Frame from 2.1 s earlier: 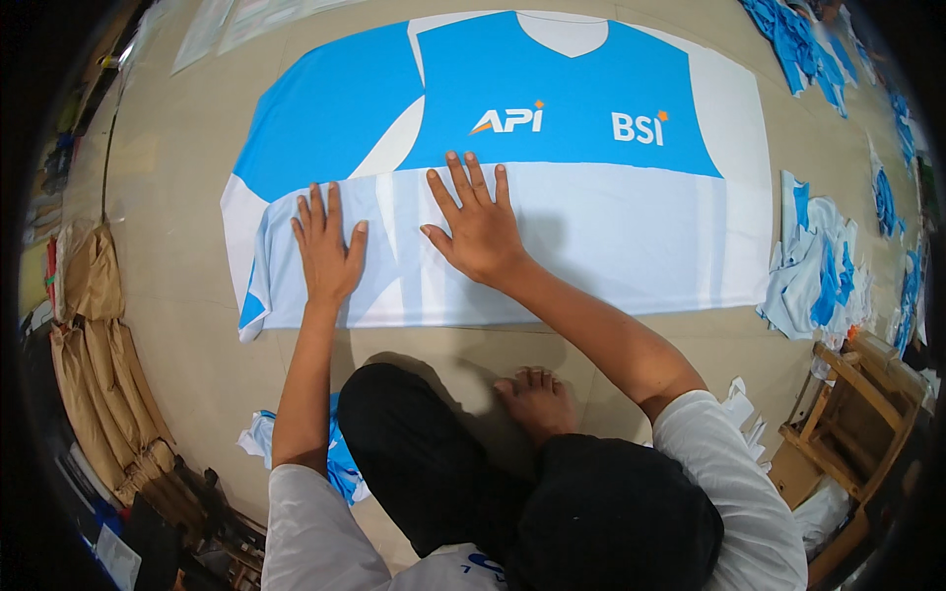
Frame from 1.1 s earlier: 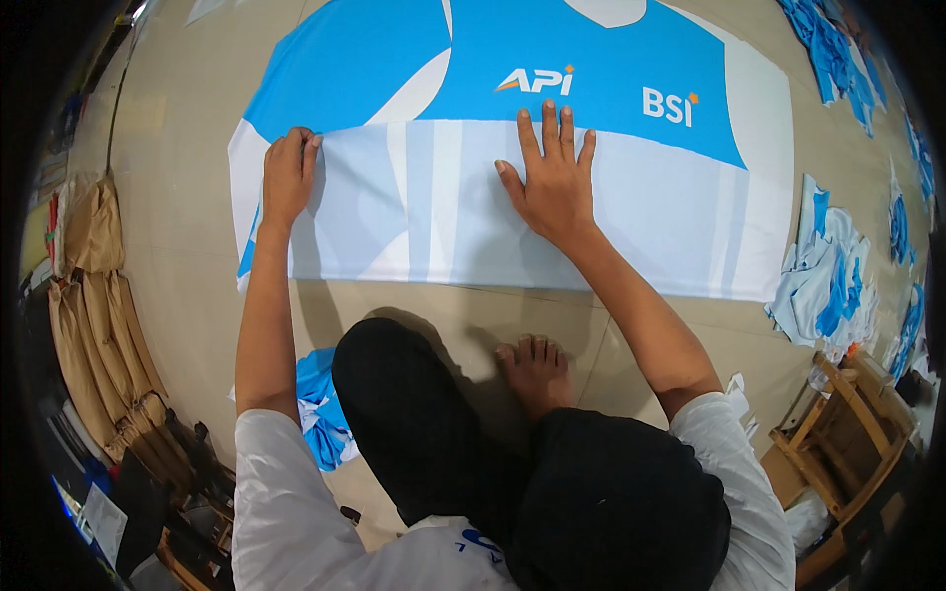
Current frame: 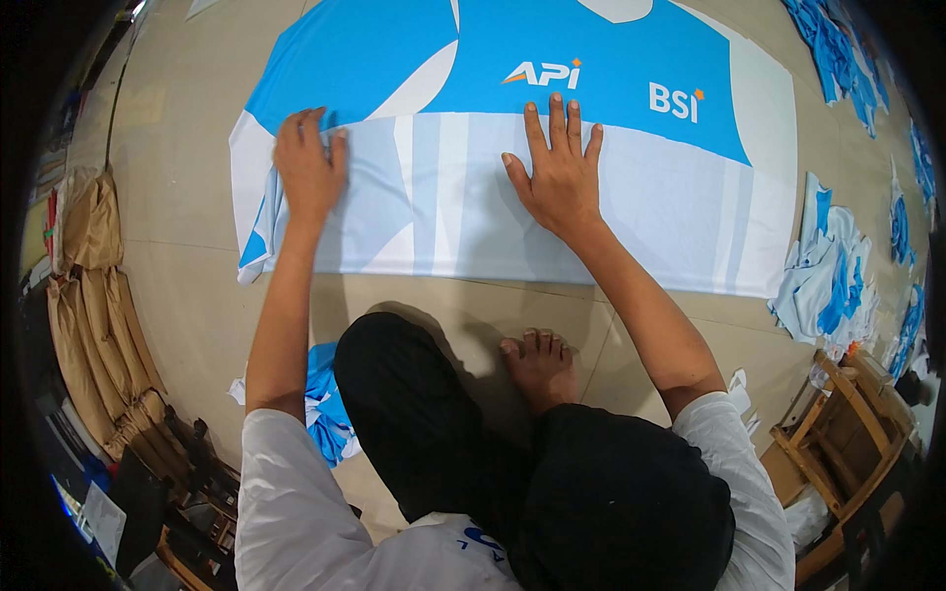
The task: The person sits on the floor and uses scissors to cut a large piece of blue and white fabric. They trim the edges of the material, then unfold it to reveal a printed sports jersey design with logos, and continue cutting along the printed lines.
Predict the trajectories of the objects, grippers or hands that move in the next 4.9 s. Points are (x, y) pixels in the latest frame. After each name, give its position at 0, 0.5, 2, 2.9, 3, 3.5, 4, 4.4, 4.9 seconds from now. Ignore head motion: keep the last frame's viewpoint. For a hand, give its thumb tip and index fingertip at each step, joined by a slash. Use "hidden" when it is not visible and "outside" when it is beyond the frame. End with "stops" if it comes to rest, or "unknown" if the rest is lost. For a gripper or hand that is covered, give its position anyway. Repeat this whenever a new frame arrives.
blue and white printed jersey fabric: (520, 127) (521, 128) (522, 129) (563, 134) (564, 132) stops
left hand: (340, 125)/(322, 109) (425, 181)/(404, 134) (379, 207)/(349, 167) (434, 256)/(427, 196) (434, 257)/(424, 196) (432, 264)/(423, 194) (613, 275)/(638, 227) (641, 282)/(662, 243) (641, 285)/(663, 243)
right hand: (510, 156)/(531, 108) (514, 157)/(533, 109) (469, 197)/(483, 143) (513, 225)/(539, 173) (566, 199)/(605, 154) (663, 201)/(704, 184) (788, 197)/(796, 183) (783, 194)/(788, 192) (783, 197)/(790, 193)

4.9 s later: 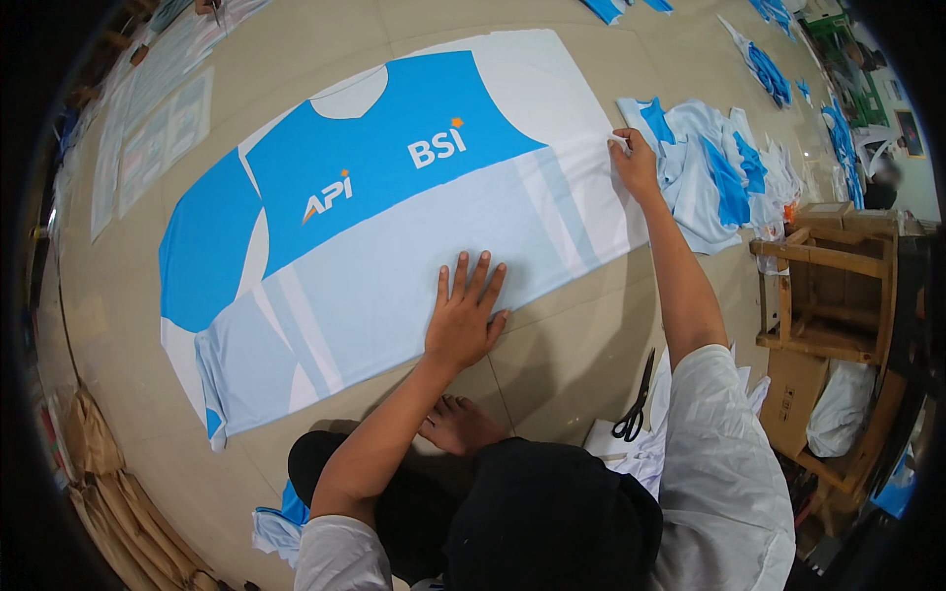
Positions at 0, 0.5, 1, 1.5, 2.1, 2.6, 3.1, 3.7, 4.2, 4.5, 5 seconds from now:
blue and white printed jersey fabric: (372, 222) (374, 222) (374, 221) (374, 221) (375, 222) (381, 219) (382, 230) (339, 253) (326, 270) (319, 269) (360, 211)
left hand: (504, 312)/(500, 266) (435, 256)/(415, 216) (361, 230)/(355, 227) (361, 230)/(356, 229) (403, 237)/(385, 205) (347, 216)/(327, 191) (245, 206)/(225, 187) (245, 234)/(226, 211) (261, 289)/(238, 263) (313, 325)/(285, 289) (306, 315)/(272, 295)
right hand: (610, 141)/(616, 132) (610, 142)/(617, 129) (610, 142)/(621, 132) (611, 143)/(623, 132) (619, 147)/(629, 131) (584, 109)/(592, 89) (530, 71)/(548, 48) (560, 119)/(569, 88) (514, 271)/(535, 231) (560, 335)/(584, 300) (629, 425)/(642, 419)

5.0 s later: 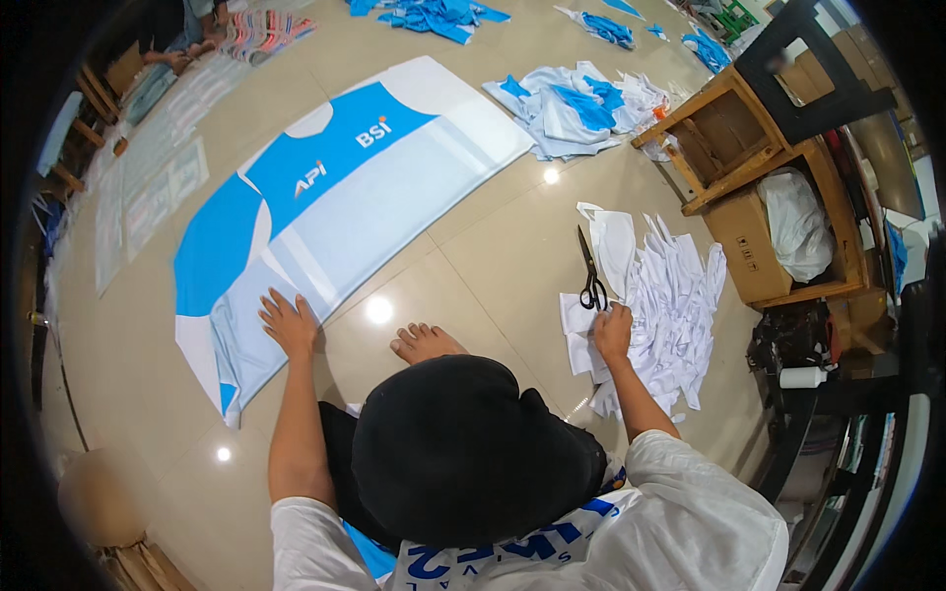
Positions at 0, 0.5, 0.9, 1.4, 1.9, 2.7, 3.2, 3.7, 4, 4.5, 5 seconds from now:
blue and white printed jersey fabric: (328, 207) (323, 217) (313, 228) (308, 229) (301, 237) stops
black scissors: (591, 275) (593, 268) (587, 269) (446, 306) (341, 352) (331, 343) (332, 343) (331, 343) (333, 344) (336, 346) (329, 337)
left hand: (299, 298)/(269, 290) (298, 336)/(285, 353) (294, 341)/(297, 351) (310, 335)/(319, 343) (320, 323)/(330, 334) stops
right hand: (600, 314)/(610, 305) (590, 293)/(600, 288) (589, 287)/(598, 290) (462, 339)/(472, 338) (362, 370)/(383, 386) (349, 364)/(370, 380) (353, 366)/(370, 379) (352, 366)/(369, 378) (354, 367)/(370, 379) (359, 369)/(375, 381) (348, 359)/(363, 371)

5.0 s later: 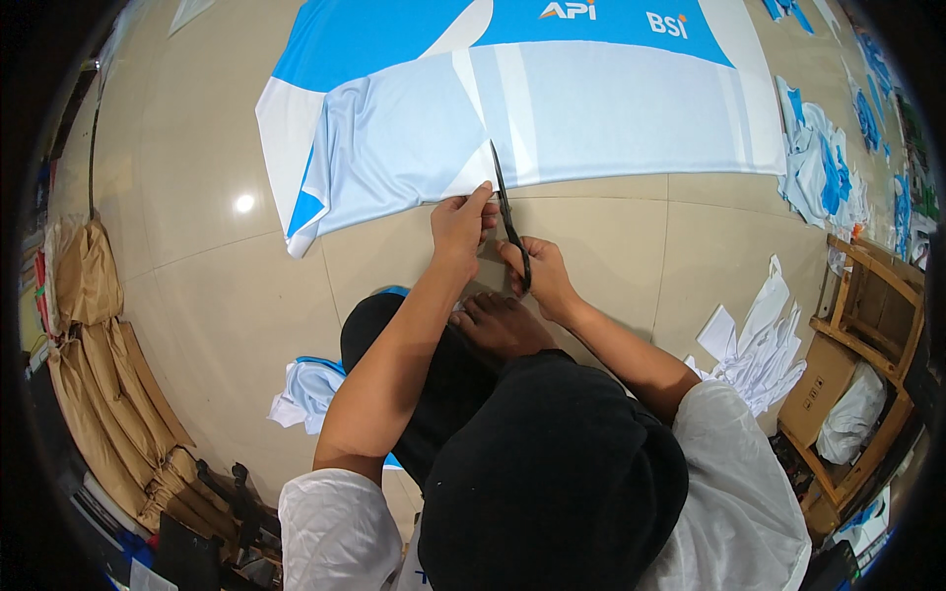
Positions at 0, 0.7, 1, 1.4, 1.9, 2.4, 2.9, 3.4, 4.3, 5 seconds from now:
black scissors: (508, 220) (506, 217) (507, 217) (506, 204) (503, 196) (503, 191) (501, 181) (502, 174) (495, 149) (493, 145)
right hand: (499, 243)/(507, 265) (499, 240)/(508, 260) (501, 243)/(505, 259) (499, 229)/(509, 250) (495, 221)/(500, 237) (495, 214)/(501, 230) (491, 201)/(501, 221) (494, 197)/(505, 217) (487, 173)/(501, 192) (484, 168)/(499, 182)

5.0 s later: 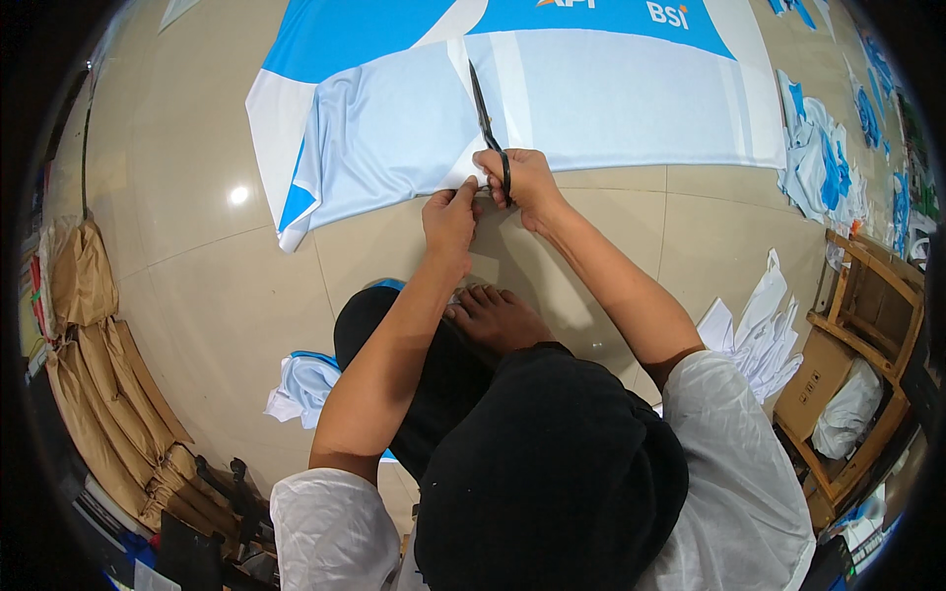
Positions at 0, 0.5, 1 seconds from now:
black scissors: (488, 134) (486, 123) (484, 113)
right hand: (478, 158)/(494, 173) (474, 146)/(490, 158) (473, 136)/(489, 149)

